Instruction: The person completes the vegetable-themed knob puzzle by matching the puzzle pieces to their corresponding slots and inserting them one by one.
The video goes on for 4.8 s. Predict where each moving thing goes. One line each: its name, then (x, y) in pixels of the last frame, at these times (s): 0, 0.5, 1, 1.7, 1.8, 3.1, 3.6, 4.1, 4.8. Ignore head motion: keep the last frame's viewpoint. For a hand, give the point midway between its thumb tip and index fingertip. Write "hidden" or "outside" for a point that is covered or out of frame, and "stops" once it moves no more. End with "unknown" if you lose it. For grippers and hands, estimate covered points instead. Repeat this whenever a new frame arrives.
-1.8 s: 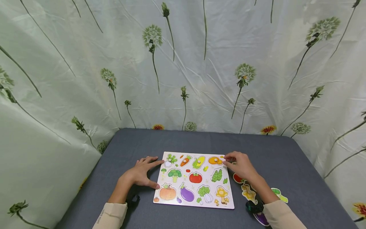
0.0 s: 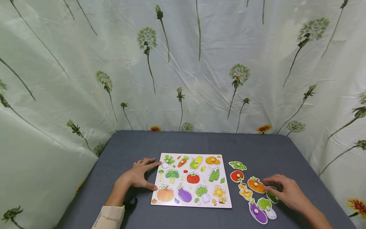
green broccoli puzzle piece: (273, 195) (273, 195) (275, 194) (275, 189) (275, 187) (246, 169) (233, 167) (219, 165) (198, 165)
right hand: (263, 187) (266, 196) (272, 196) (273, 191) (273, 190) (245, 170) (232, 169) (217, 168) (197, 166)

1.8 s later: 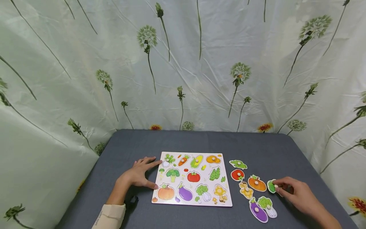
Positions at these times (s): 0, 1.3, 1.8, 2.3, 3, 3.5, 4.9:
green broccoli puzzle piece: (275, 186) (247, 168) (234, 166) (219, 164) (199, 164) (189, 164) (172, 173)
right hand: (273, 188) (246, 169) (233, 168) (218, 167) (197, 165) (187, 165) (170, 174)

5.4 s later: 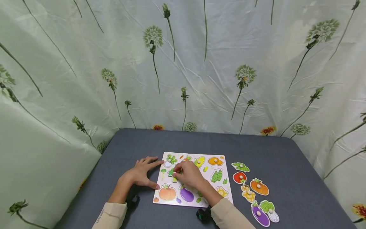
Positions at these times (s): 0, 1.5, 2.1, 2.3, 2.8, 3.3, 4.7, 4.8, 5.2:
right hand: (171, 175) (188, 170) (210, 167) (221, 167) (238, 171) (238, 175) (239, 177) (239, 176) (240, 174)

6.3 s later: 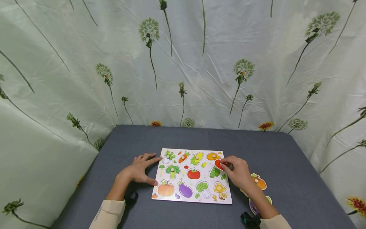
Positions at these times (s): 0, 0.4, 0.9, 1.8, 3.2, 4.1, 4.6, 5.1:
red tomato puzzle piece: (220, 165) (212, 166) (202, 169) (193, 174) stops
right hand: (219, 166) (210, 167) (199, 170) (191, 175) (198, 171) (224, 164) (234, 162) (237, 164)

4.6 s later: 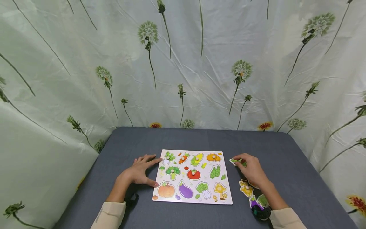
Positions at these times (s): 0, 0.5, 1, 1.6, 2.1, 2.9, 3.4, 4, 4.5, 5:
green pea pod puzzle piece: (238, 163) (238, 163) (239, 163) (240, 164) (241, 164) (235, 165) (226, 166) (216, 170) stops
right hand: (234, 162) (237, 164) (239, 165) (240, 165) (241, 165) (235, 167) (226, 169) (217, 172) (214, 175) (214, 175)

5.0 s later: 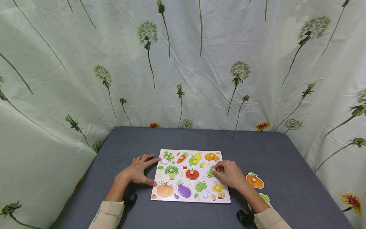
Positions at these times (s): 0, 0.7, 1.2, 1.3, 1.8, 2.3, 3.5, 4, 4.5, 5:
orange pumpkin puzzle piece: (255, 181) (255, 181) (255, 181) (255, 181) (255, 181) (255, 181) (254, 181) (255, 179) (250, 174) (238, 169)
right hand: (212, 174) (213, 172) (226, 170) (229, 170) (242, 172) (248, 176) (252, 183) (254, 181) (248, 175) (237, 172)

